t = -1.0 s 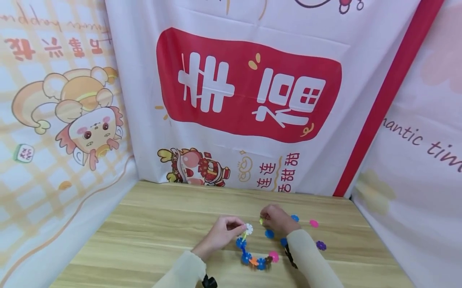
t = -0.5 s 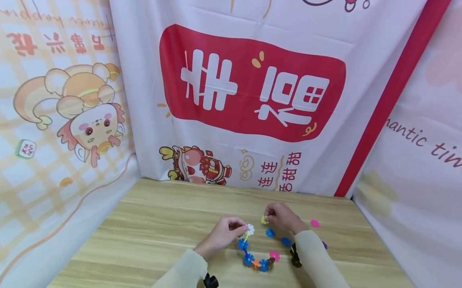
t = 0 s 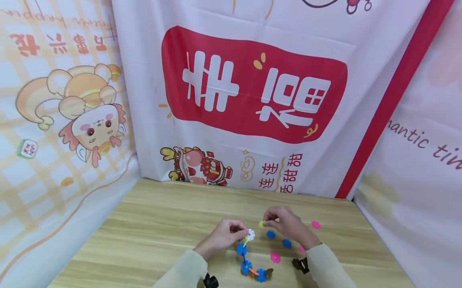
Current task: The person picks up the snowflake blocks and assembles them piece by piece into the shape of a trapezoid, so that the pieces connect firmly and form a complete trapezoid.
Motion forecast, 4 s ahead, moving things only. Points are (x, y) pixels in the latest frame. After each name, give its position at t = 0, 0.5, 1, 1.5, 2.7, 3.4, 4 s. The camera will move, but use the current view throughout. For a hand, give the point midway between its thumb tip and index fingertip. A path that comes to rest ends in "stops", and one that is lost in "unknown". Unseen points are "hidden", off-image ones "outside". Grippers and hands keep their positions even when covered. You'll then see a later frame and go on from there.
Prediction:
multicolored snowflake block chain: (245, 262) (244, 261) (245, 261) (244, 261) (242, 246) (239, 244) (239, 244)
yellow snowflake block: (261, 224) (257, 231) (257, 232) (254, 232) (246, 224) stops
blue snowflake block: (271, 234) (271, 234) (271, 234) (271, 234) (271, 234) (270, 229) (258, 219)
right hand: (260, 224) (256, 231) (256, 231) (253, 231) (266, 230) (268, 228) (258, 219)

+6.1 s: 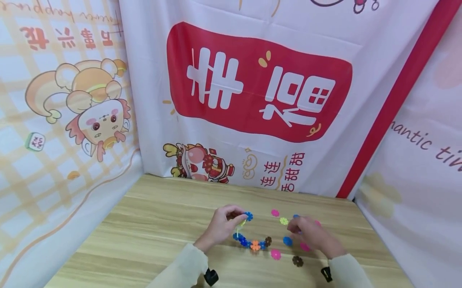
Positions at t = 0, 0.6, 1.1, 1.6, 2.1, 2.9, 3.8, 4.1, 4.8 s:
multicolored snowflake block chain: (242, 241) (242, 241) (239, 242) (238, 244) (237, 244) (235, 247) (237, 251) stops
yellow snowflake block: (244, 222) (244, 224) (242, 223) (243, 225) (242, 225) (242, 224) (241, 231) hidden hidden
blue snowflake block: (249, 216) (249, 217) (247, 217) (248, 217) (248, 218) (248, 219) (249, 228) stops
blue snowflake block: (287, 241) (287, 240) (276, 225) (258, 209) (254, 212) (254, 211) (252, 219) stops
right hand: (283, 232) (284, 240) (275, 225) (257, 210) (251, 212) (252, 212) (250, 219) (259, 226) (271, 251)

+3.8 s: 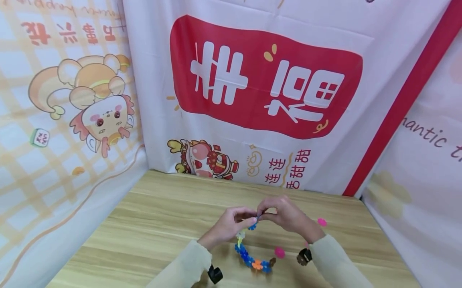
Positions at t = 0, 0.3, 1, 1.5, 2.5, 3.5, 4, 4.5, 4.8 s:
blue snowflake block: (253, 226) (251, 227) (252, 226) (252, 227) hidden (243, 222) stops
pink snowflake block: (279, 252) (279, 252) (280, 251) (276, 228) (263, 214) (253, 211) stops
brown snowflake block: (302, 260) (302, 260) (302, 260) (302, 260) (302, 260) (302, 260) (302, 260) (301, 258) (290, 242)
left hand: (253, 215) (253, 218) (253, 218) (253, 218) (253, 217) (248, 208) stops
right hand: (254, 217) (263, 224) (276, 250) (273, 229) (260, 215) (275, 223) (298, 261) (298, 259) (288, 241)

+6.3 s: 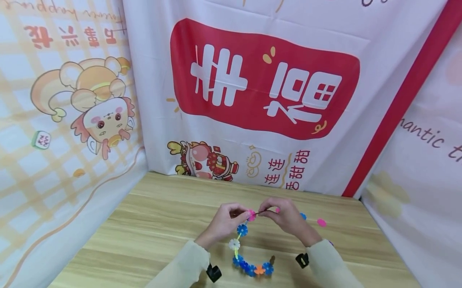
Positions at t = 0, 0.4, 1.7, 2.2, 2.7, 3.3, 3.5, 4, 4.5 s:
multicolored snowflake block chain: (237, 258) (245, 266) (239, 247) (245, 238) (245, 238) (246, 239) (246, 239) (258, 244) (256, 244)
yellow snowflake block: (238, 237) (243, 247) hidden hidden hidden hidden hidden hidden hidden
blue snowflake block: (242, 230) (245, 240) (239, 226) (245, 222) (247, 221) (248, 222) (248, 222) (254, 232) (248, 230)
pink snowflake block: (251, 215) (251, 226) hidden (246, 206) (248, 207) (250, 212) (251, 214) (252, 218) (244, 217)
brown snowflake block: (260, 212) (258, 217) (249, 207) (254, 205) (257, 205) (257, 208) (258, 208) (257, 213) (247, 210)
pink snowflake block: (277, 210) hidden (281, 215) (278, 202) (268, 205) (265, 205) (264, 205) (263, 206) (250, 203)
left hand: (247, 212) (252, 216) (247, 207) (252, 205) (254, 205) (257, 207) (257, 206) (257, 205) (245, 203)
right hand: (255, 213) (253, 218) (276, 216) (276, 202) (267, 204) (262, 206) (260, 204) (256, 205) (289, 218)

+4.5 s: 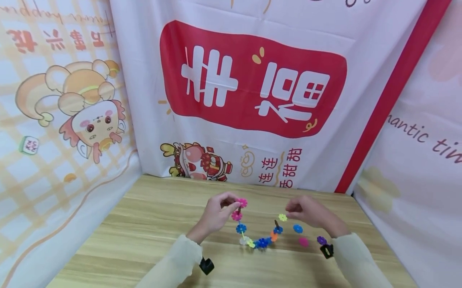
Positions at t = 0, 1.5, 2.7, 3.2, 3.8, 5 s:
multicolored snowflake block chain: (249, 242) (250, 241) (250, 244) (261, 242) (253, 243) (249, 238)
blue snowflake block: (241, 229) (242, 229) (245, 232) (254, 231) (246, 232) (241, 228)
pink snowflake block: (237, 216) (236, 216) (240, 218) (245, 221) (238, 222) (235, 219)
pink snowflake block: (304, 242) (265, 203) (250, 204) (250, 205) (246, 207) (244, 209)
left hand: (237, 202) (234, 202) (237, 203) (249, 206) (245, 209) (243, 209)
right hand: (281, 216) (263, 205) (248, 205) (250, 208) (270, 198) (280, 213)

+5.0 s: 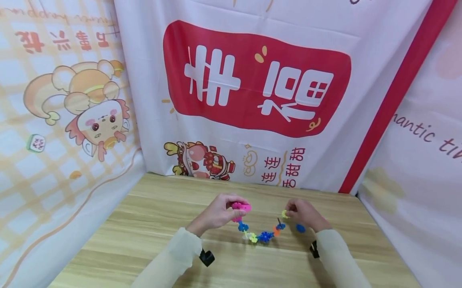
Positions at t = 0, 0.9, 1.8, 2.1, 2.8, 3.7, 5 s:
pink snowflake block: (237, 207) (239, 205) (241, 206) (242, 200) (237, 197) (231, 200) (233, 201)
yellow snowflake block: (285, 214) (262, 207) (256, 206) (258, 202) (254, 199) (249, 201) (252, 202)
blue snowflake block: (300, 228) (300, 228) (300, 228) (300, 228) (300, 228) (299, 228) (263, 201)
left hand: (245, 208) (246, 207) (249, 206) (253, 201) (249, 196) stops
right hand: (283, 213) (261, 208) (254, 207) (256, 202) (283, 203) (295, 227) (262, 202)

